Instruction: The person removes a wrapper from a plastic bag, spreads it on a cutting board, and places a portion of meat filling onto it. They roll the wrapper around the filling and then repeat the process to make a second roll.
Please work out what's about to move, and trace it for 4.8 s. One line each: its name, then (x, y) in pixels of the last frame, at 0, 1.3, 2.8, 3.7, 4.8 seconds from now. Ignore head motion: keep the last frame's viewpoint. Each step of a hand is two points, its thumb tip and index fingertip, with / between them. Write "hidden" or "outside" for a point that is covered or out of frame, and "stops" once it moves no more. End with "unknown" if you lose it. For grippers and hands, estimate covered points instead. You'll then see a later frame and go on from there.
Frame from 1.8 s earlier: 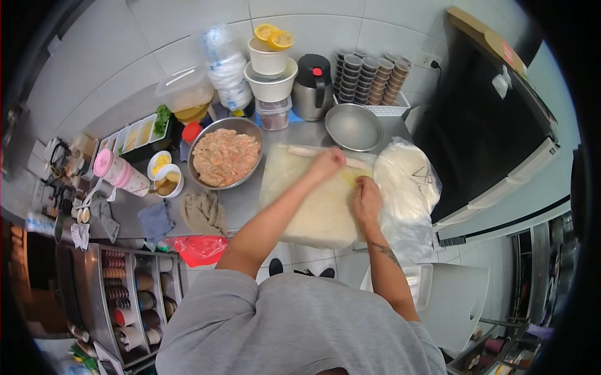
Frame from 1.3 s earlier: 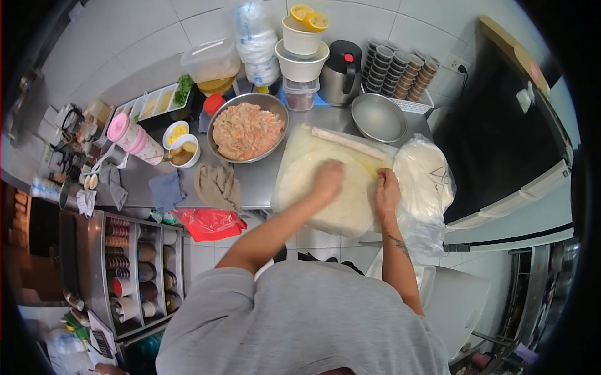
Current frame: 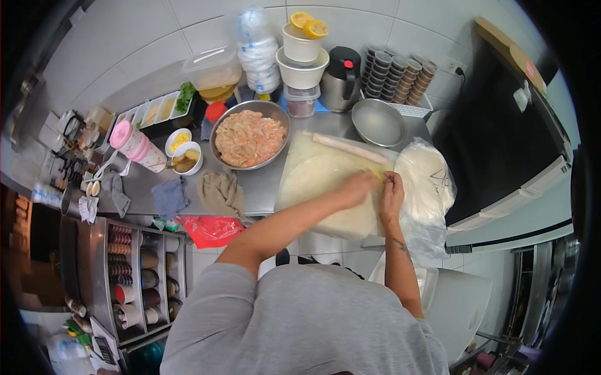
left hand: (363, 186)/(368, 183) (238, 144)/(240, 133) (333, 211)/(339, 210) (319, 207)/(322, 199) (314, 196)/(317, 193)
right hand: (390, 181)/(386, 175) (259, 167)/(262, 157) (389, 223)/(388, 216) (336, 212)/(338, 203) (350, 213)/(351, 202)

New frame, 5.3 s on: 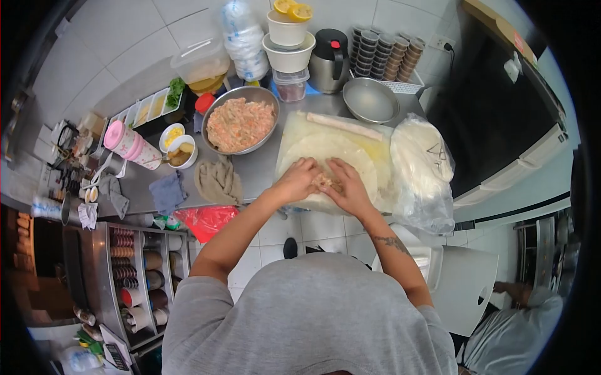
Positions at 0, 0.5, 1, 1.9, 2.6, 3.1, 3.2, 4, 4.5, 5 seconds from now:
portion of pink meat filling: (324, 182) (319, 181) (326, 182) (321, 180) (320, 183) (312, 181) (313, 181) (328, 182) (343, 184) (325, 181)
left hand: (318, 183)/(320, 171) (248, 122)/(246, 115) (240, 126)/(240, 126) (312, 175)/(313, 172) (308, 189)/(316, 174) (297, 183)/(303, 174) (300, 182)/(304, 175) (321, 188)/(323, 180) (343, 191)/(345, 182) (224, 136)/(218, 130)
right hand: (331, 180)/(331, 167) (325, 196)/(323, 170) (343, 194)/(345, 169) (330, 186)/(330, 179) (325, 191)/(326, 176) (316, 185)/(318, 173) (315, 184)/(316, 171) (333, 192)/(333, 181) (350, 193)/(349, 179) (354, 191)/(354, 177)

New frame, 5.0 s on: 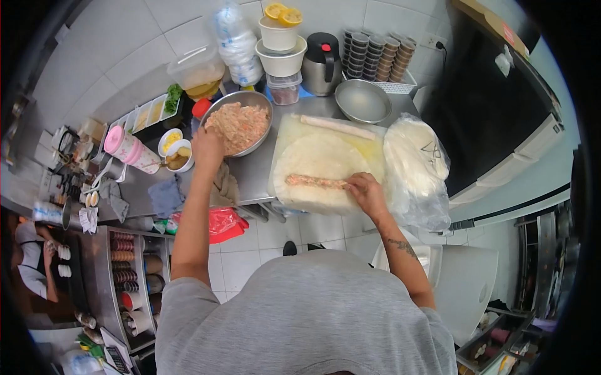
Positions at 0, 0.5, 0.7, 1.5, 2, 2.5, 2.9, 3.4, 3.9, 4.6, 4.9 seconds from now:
portion of pink meat filling: (319, 182) (318, 181) (322, 182) (322, 182) (322, 182) (322, 182) (322, 182) (336, 183) (333, 183) (319, 182) (320, 183)
left hand: (220, 140)/(214, 134) (224, 128)/(222, 123) (229, 129)/(225, 124) (232, 128)/(229, 124) (237, 133)/(236, 131) (234, 132)/(227, 129) (239, 137)/(237, 136) (330, 178)/(326, 176) (326, 179)/(325, 176) (226, 129)/(226, 126) (244, 129)/(243, 128)
right hand: (348, 191)/(348, 176) (329, 190)/(328, 172) (349, 180)/(349, 164) (352, 190)/(352, 179) (358, 191)/(359, 178) (364, 191)/(364, 178) (360, 191)/(361, 178) (358, 188)/(359, 176) (345, 191)/(346, 187) (334, 191)/(332, 181) (344, 193)/(345, 178)

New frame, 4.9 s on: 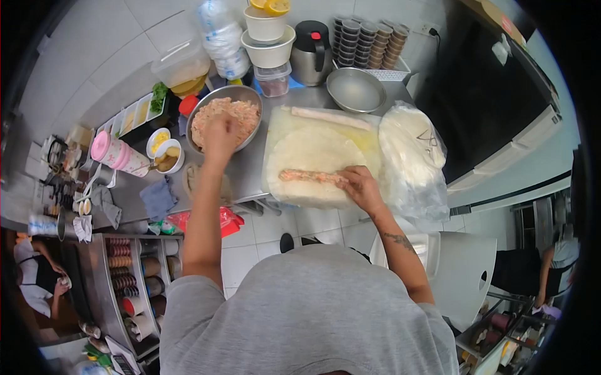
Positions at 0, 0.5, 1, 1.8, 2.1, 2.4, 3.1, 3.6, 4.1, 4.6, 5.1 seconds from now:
portion of pink meat filling: (315, 176) (330, 177) (324, 177) (306, 176) (300, 176) (308, 176) (324, 178) (307, 176) (335, 178) (331, 178) (305, 175)
left hand: (233, 125)/(232, 124) (319, 177)/(320, 176) (317, 176)/(318, 169) (299, 182)/(300, 172) (290, 179)/(293, 170) (291, 188)/(292, 165) (316, 183)/(317, 172) (292, 179)/(291, 169) (281, 177)/(280, 171) (267, 172)/(269, 168) (238, 136)/(242, 132)
right hand: (340, 186)/(340, 171) (350, 187)/(349, 172) (342, 182)/(343, 169) (306, 182)/(305, 171) (296, 183)/(295, 167) (316, 191)/(320, 152) (343, 188)/(342, 169) (320, 184)/(320, 169) (291, 178)/(289, 165) (290, 182)/(286, 159) (310, 174)/(309, 160)

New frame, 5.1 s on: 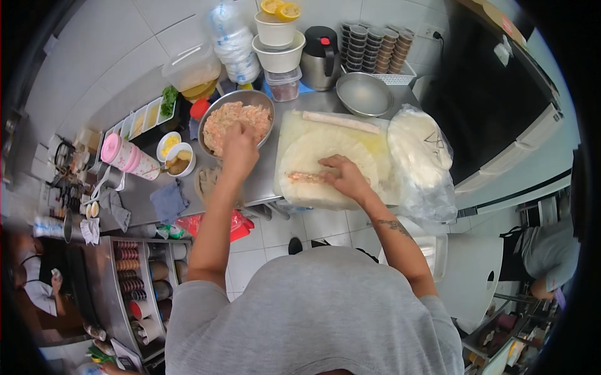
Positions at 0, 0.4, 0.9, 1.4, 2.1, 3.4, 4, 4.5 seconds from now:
portion of pink meat filling: (317, 178) (307, 178) (327, 179) (330, 179) (330, 179) hidden hidden hidden
left hand: (252, 139)/(256, 135) (298, 176)/(299, 174) (300, 181)/(302, 171) (279, 181)/(292, 159) (302, 200)/(313, 182) (309, 175)/(311, 166) (300, 178)/(302, 166) (317, 184)/(320, 174)
right hand: (323, 177)/(321, 163) (311, 183)/(311, 176) (349, 184)/(351, 168) (341, 216)/(335, 214) (349, 203)/(339, 206) (335, 190)/(337, 168) (354, 190)/(356, 172) (327, 185)/(325, 172)

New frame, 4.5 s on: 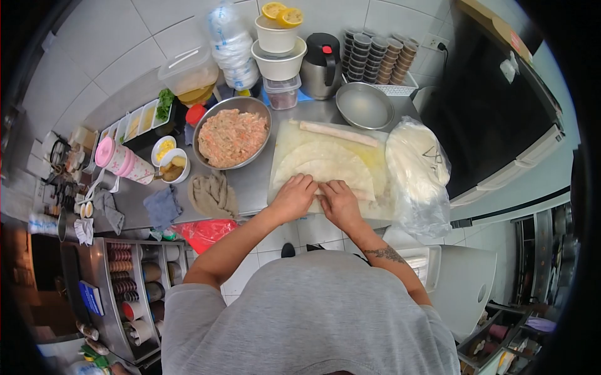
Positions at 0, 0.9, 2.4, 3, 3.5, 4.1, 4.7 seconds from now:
left hand: (312, 198)/(315, 188) (295, 181)/(305, 173) (378, 113)/(371, 117) (300, 186)/(300, 174) (321, 172)/(322, 163) (289, 177)/(293, 171) (302, 197)/(305, 187)
right hand: (322, 199)/(320, 186) (317, 202)/(314, 185) (350, 192)/(354, 177) (346, 195)/(352, 175) (329, 206)/(333, 187) (330, 207)/(332, 188) (344, 205)/(342, 187)

